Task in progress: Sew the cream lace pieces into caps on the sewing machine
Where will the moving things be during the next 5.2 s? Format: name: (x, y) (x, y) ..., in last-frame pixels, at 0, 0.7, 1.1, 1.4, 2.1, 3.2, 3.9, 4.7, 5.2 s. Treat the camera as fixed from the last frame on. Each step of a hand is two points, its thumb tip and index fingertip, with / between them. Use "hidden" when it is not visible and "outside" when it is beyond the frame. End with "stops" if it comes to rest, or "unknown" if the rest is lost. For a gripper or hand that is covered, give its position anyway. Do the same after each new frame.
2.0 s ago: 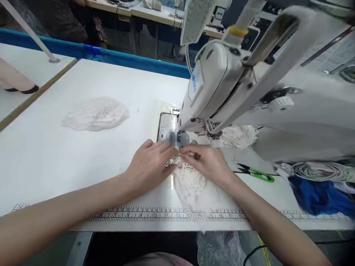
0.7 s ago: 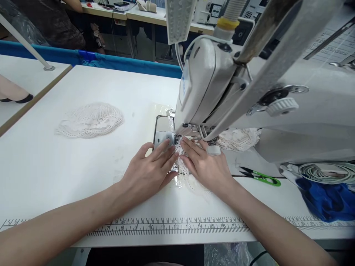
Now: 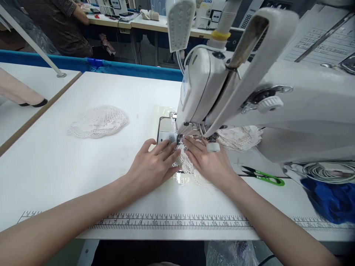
cream lace piece: (190, 164) (188, 150) (186, 147) (188, 146) (186, 145) (185, 147) (184, 152) (165, 148) (171, 144)
left hand: (180, 163)/(181, 151) (176, 152)/(183, 149) (178, 148)/(179, 152) (177, 168)/(182, 156) (177, 161)/(179, 149) (177, 157)/(178, 149) (176, 156)/(179, 146) (146, 135)/(162, 131) (176, 159)/(181, 150)
right hand: (187, 150)/(184, 139) (193, 151)/(187, 150) (188, 154)/(183, 153) (186, 161)/(181, 161) (189, 153)/(183, 154) (184, 156)/(181, 149) (189, 150)/(184, 142) (202, 159)/(181, 155) (195, 158)/(179, 155)

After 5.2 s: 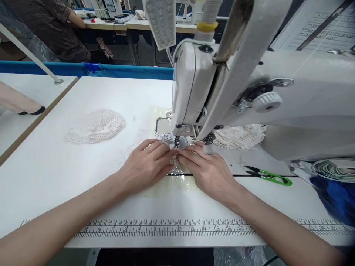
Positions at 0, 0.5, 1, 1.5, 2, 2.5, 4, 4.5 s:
cream lace piece: (168, 146) (165, 146) (165, 144) (164, 146) (169, 146) (167, 145) (160, 141) (160, 143)
left hand: (173, 162)/(178, 152) (177, 168)/(178, 151) (177, 169)/(177, 151) (169, 169)/(173, 162) (172, 160)/(176, 151) (175, 163)/(179, 158) (170, 160)/(179, 150) (171, 170)/(176, 160)
right hand: (193, 160)/(177, 157) (198, 159)/(179, 153) (196, 159)/(179, 153) (188, 156)/(177, 153) (183, 150)/(182, 149) (183, 161)/(180, 163) (186, 159)/(178, 157) (190, 158)/(179, 156)

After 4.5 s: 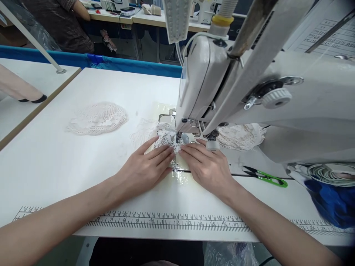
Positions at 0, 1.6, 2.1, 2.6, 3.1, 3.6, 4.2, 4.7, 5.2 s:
cream lace piece: (162, 138) (115, 207) (4, 233) (68, 142) (84, 115) (90, 113) (90, 115) stops
left hand: (172, 165)/(178, 156) (127, 189)/(121, 206) (0, 261)/(22, 237) (46, 119)/(69, 125) (74, 99)/(83, 108) (75, 99)/(84, 106) (73, 103)/(83, 108) (74, 106)/(82, 106) (71, 104)/(82, 103)

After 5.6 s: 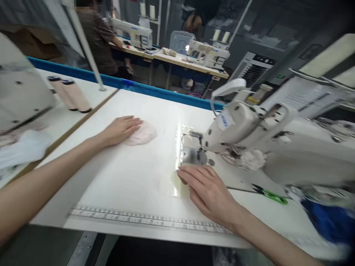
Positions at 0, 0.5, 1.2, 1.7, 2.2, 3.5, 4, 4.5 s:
cream lace piece: (140, 132) (131, 130) stops
cream lace piece: (247, 158) (250, 158) (245, 158) (248, 186) (227, 203) (214, 200) (198, 199) (207, 209)
left hand: (137, 126)/(142, 122) (157, 132)/(157, 131) (196, 170)/(197, 168) (209, 197)/(222, 171) (211, 185)/(208, 181) (196, 179)/(195, 182) (200, 176)/(200, 181) (211, 182)/(204, 183)
right hand: (191, 184)/(175, 172) (259, 168)/(250, 161) (253, 158)/(248, 159) (253, 177)/(247, 180) (242, 216)/(242, 221) (209, 183)/(207, 184) (251, 226)/(250, 234) outside/(267, 255)

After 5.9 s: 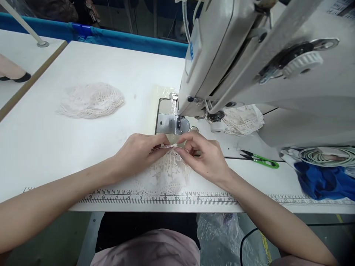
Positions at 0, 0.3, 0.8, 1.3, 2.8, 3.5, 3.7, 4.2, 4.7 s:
cream lace piece: (164, 170) (165, 171) (166, 170) (167, 171) (178, 161) (178, 155) (178, 153) (180, 149) (179, 147)
left hand: (169, 146)/(166, 149) (169, 146)/(167, 148) (170, 146)/(168, 148) (172, 151)/(167, 149) (177, 159)/(175, 150) (177, 149)/(182, 138) (178, 151)/(181, 137) (179, 147)/(181, 134) (179, 146)/(180, 134)
right hand: (178, 149)/(178, 145) (178, 148)/(177, 146) (179, 147)/(177, 145) (181, 149)/(175, 148) (179, 135)/(181, 139) (189, 142)/(182, 131) (190, 140)/(185, 131) (190, 139)/(186, 128) (191, 138)/(186, 127)

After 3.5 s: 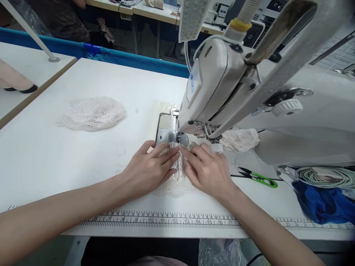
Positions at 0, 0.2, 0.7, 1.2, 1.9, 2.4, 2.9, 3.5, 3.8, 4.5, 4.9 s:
cream lace piece: (176, 171) (177, 170) (178, 165) (178, 163) (181, 157) (179, 152) (184, 149) (180, 154) (179, 153) (180, 145) (180, 142)
left hand: (176, 166)/(182, 154) (177, 167)/(180, 153) (178, 164)/(180, 150) (178, 163)/(179, 150) (176, 166)/(176, 153) (169, 162)/(170, 167) (179, 157)/(174, 159) (176, 170)/(181, 165) (171, 169)/(181, 162) (172, 156)/(182, 152) (171, 152)/(180, 148)
right hand: (188, 158)/(181, 147) (189, 156)/(184, 147) (189, 155)/(185, 144) (190, 154)/(186, 143) (190, 158)/(189, 150) (185, 183)/(185, 172) (194, 153)/(188, 152) (188, 167)/(183, 169) (188, 166)/(183, 168) (190, 154)/(182, 155) (189, 151)/(180, 151)

